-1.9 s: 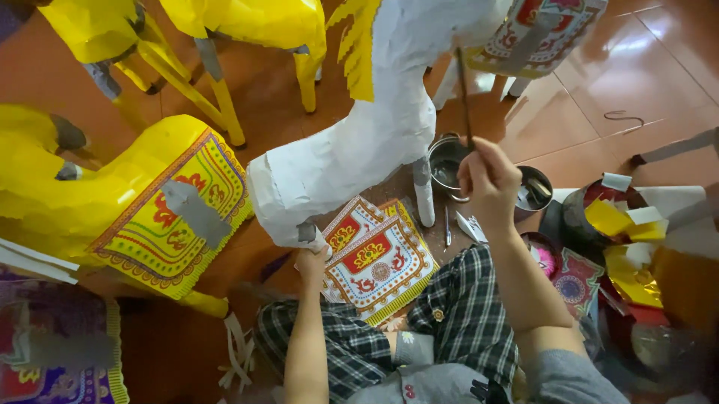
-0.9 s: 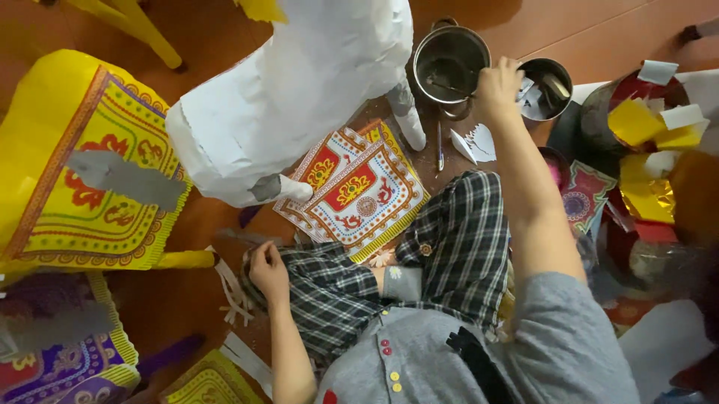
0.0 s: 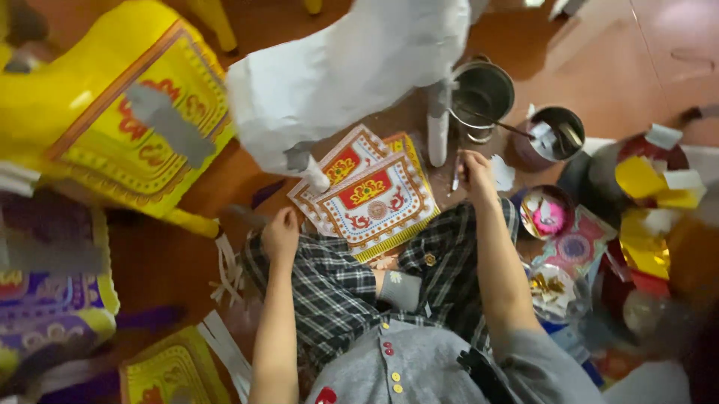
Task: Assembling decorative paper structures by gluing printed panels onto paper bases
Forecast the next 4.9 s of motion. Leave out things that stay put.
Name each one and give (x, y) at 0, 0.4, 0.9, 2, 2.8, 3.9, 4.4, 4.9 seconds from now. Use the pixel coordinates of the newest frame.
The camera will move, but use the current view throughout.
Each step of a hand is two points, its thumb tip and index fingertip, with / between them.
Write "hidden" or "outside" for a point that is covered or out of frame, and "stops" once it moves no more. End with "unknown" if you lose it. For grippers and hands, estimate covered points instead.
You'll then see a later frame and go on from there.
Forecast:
white paper horse: (343, 76) (347, 68) (344, 74) (333, 81) (326, 92) (254, 143) stops
thin glue stick: (416, 134) (352, 146) (253, 164) hidden hidden hidden (393, 208) (367, 211)
left hand: (290, 210)/(291, 209) (316, 186)/(296, 171) (315, 182)/(301, 175) (319, 184)/(309, 176) (317, 192)/(307, 186) (352, 232)/(332, 203) (340, 218)/(331, 200) (355, 232)/(335, 196)
right hand: (465, 154)/(460, 152) (420, 168)/(426, 159) (305, 187)/(301, 179) (412, 155)/(409, 143) (499, 140)/(494, 123) (480, 177)/(474, 157) (423, 217)/(412, 199) (408, 235)/(390, 216)

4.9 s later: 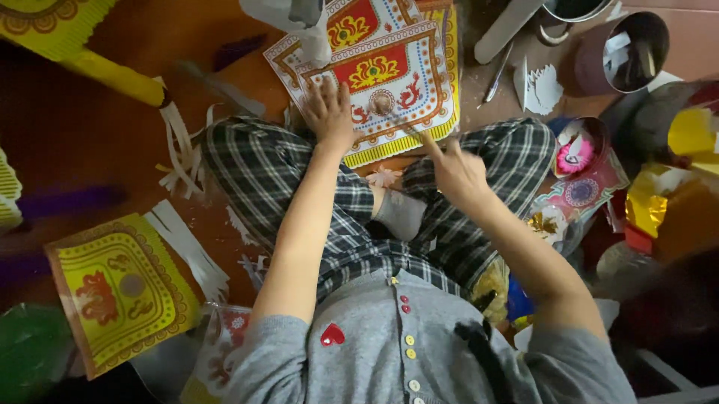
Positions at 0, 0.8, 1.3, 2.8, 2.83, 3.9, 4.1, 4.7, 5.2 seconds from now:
thin glue stick: (404, 125) (424, 162) hidden (568, 31) stops
gray paper strip: (222, 88) (222, 88) hidden (353, 99) (352, 101) (351, 121) (353, 112) (379, 99) (382, 106)
stack of gray paper strips: (222, 88) (222, 88) hidden (351, 93) (349, 95) (347, 111) (262, 85) (190, 73) (190, 73)
left hand: (361, 137)/(344, 84) (361, 135)/(344, 85) (209, 71)/(157, 69) (371, 140)/(375, 135) (366, 144)/(368, 140) (349, 156)/(352, 148) (264, 113)/(254, 103) (377, 104)/(373, 78) (386, 101)/(380, 65)
right hand: (438, 161)/(422, 132) (462, 198)/(451, 169) (572, 52)/(579, 51) (372, 213)/(365, 204) (376, 207)/(369, 198) (373, 171)/(376, 166) (379, 143)/(379, 138) (387, 112)/(393, 104) (392, 114)/(399, 105)

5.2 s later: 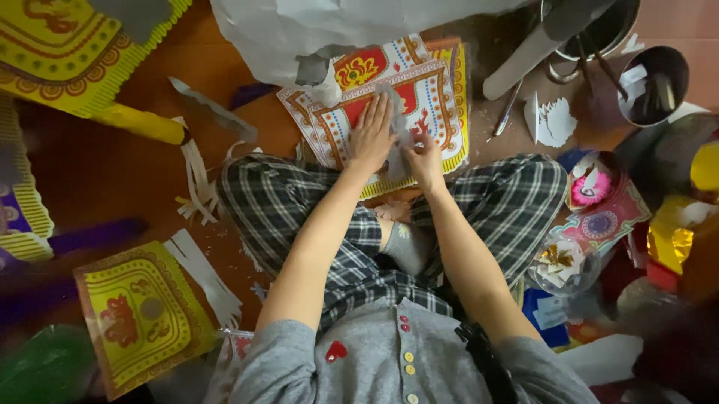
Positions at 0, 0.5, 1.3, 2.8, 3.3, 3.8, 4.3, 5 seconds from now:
white and red printed panel: (390, 127) (390, 127) (389, 132) (414, 65) (413, 43) (420, 43) (402, 42) (409, 30)
gray paper strip: (394, 135) (394, 129) (389, 135) (411, 75) (411, 58) (413, 60) (411, 71) (411, 56)
left hand: (397, 134)/(391, 101) (399, 135)/(401, 103) (383, 187)/(380, 166) (206, 88)/(209, 97) (208, 76)/(199, 90) (263, 46)/(223, 9) outside outside
right hand: (403, 147)/(410, 138) (375, 213)/(393, 163) (436, 88)/(444, 72) (603, 29)/(593, 29) (606, 4)/(602, 13) (605, 2)/(609, 8) (621, 18)/outside outside

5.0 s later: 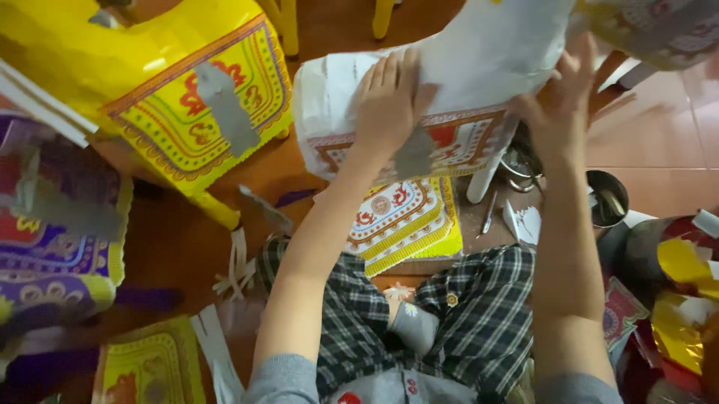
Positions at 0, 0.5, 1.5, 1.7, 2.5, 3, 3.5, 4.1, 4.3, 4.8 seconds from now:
thin glue stick: (533, 175) (533, 175) (533, 175) (533, 175) (533, 175) (533, 175) (533, 175) (533, 175) (533, 175) (527, 155)
white fringed paper strip: (238, 258) (238, 258) (238, 258) (238, 258) (225, 225) (233, 222) (229, 226) (367, 296) (404, 273) (406, 238)
left hand: (432, 89)/(411, 50) (314, 140)/(283, 85) (186, 289)/(189, 296) (221, 257)/(219, 254) (205, 218)/(192, 217) (234, 236)/(234, 235) (219, 233)/(222, 230) (382, 282)/(389, 272) (401, 256)/(410, 225) (413, 235)/(419, 229)
right hand: (513, 94)/(589, 38) (431, 135)/(397, 122) (476, 231)/(481, 247) (482, 240)/(480, 245) (486, 227)/(484, 231) (484, 229)/(482, 235) (485, 229)/(484, 235) (396, 278)/(387, 267) (426, 260)/(422, 256) (523, 175)/(527, 176)

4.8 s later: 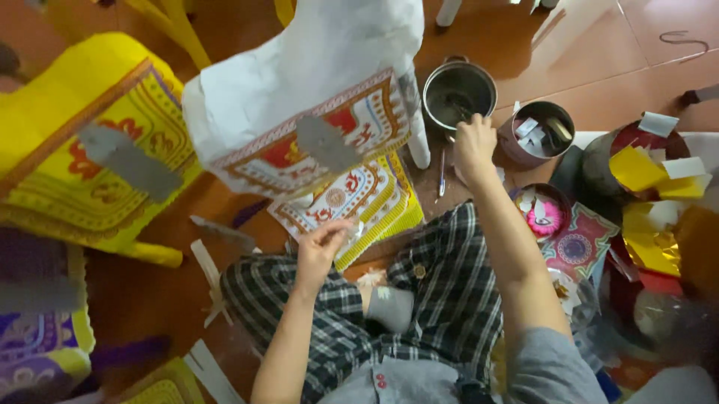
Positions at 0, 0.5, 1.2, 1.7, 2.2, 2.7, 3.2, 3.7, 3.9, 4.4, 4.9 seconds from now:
white paper horse: (303, 90) (303, 90) (303, 90) (303, 90) (303, 90) (303, 90) (342, 74) (365, 92) (398, 79) (394, 70) (394, 67)
thin glue stick: (461, 112) (448, 116) (413, 223) (367, 244) (395, 214) (442, 167) (483, 128) stops
white and red printed panel: (317, 140) (317, 140) (317, 140) (317, 140) (317, 140) (317, 140) (352, 131) (404, 123) (426, 126) (435, 110) (437, 104)
gray paper strip: (324, 143) (324, 143) (324, 143) (324, 143) (324, 143) (324, 143) (344, 135) hidden hidden hidden hidden
white fringed paper strip: (351, 233) (352, 212) (305, 294) (285, 296) (315, 235) (262, 226) (181, 265) (126, 253) (103, 244) hidden hidden
left hand: (347, 232)/(351, 225) (343, 220)/(346, 207) (318, 249)/(316, 227) (315, 259)/(305, 236) (332, 227)/(327, 206) (268, 233)/(260, 218) (208, 270)/(200, 257) (204, 228)/(197, 216) (211, 216)/(196, 200) (293, 209)/(264, 166) (300, 227)/(261, 160)
right hand: (456, 136)/(460, 136) (459, 138)/(454, 125) (441, 263)/(432, 254) (410, 284)/(394, 275) (436, 249)/(422, 232) (453, 138)/(448, 126) (289, 203)/(276, 185) (322, 241)/(319, 236) (353, 253)/(344, 247) (364, 243)/(354, 228) (365, 241)/(358, 216)

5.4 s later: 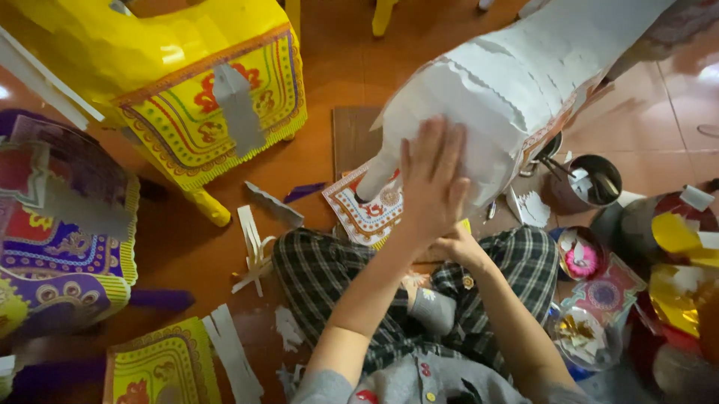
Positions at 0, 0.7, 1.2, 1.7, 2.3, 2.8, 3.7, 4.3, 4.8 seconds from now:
white paper horse: (506, 90) (412, 104) (415, 92) (401, 70) (411, 91) stops
white and red printed panel: (545, 132) (424, 149) (408, 137) (389, 125) (420, 127) stops
gray paper strip: hidden (432, 152) (408, 138) (391, 128) (423, 130) stops
pink patterned paper cutout: (607, 292) (607, 292) (607, 292) (607, 292) (598, 286) (629, 286) (468, 237) (461, 251) (466, 238)
left hand: (461, 184)/(453, 133) (365, 193)/(324, 179) (368, 178)/(358, 159) (367, 190)/(354, 183) (368, 230)/(373, 218) (377, 230)/(380, 224) (481, 279)/(480, 260) (461, 267)/(460, 257) (454, 252)/(455, 250)
right hand: (423, 242)/(423, 225) (466, 203)/(477, 201) (488, 159)/(506, 143) (562, 225)/(567, 225) (623, 297)/(632, 299) (655, 311)/(651, 310) (475, 260)/(481, 266) (475, 264)/(478, 267) (493, 264)/(496, 259)

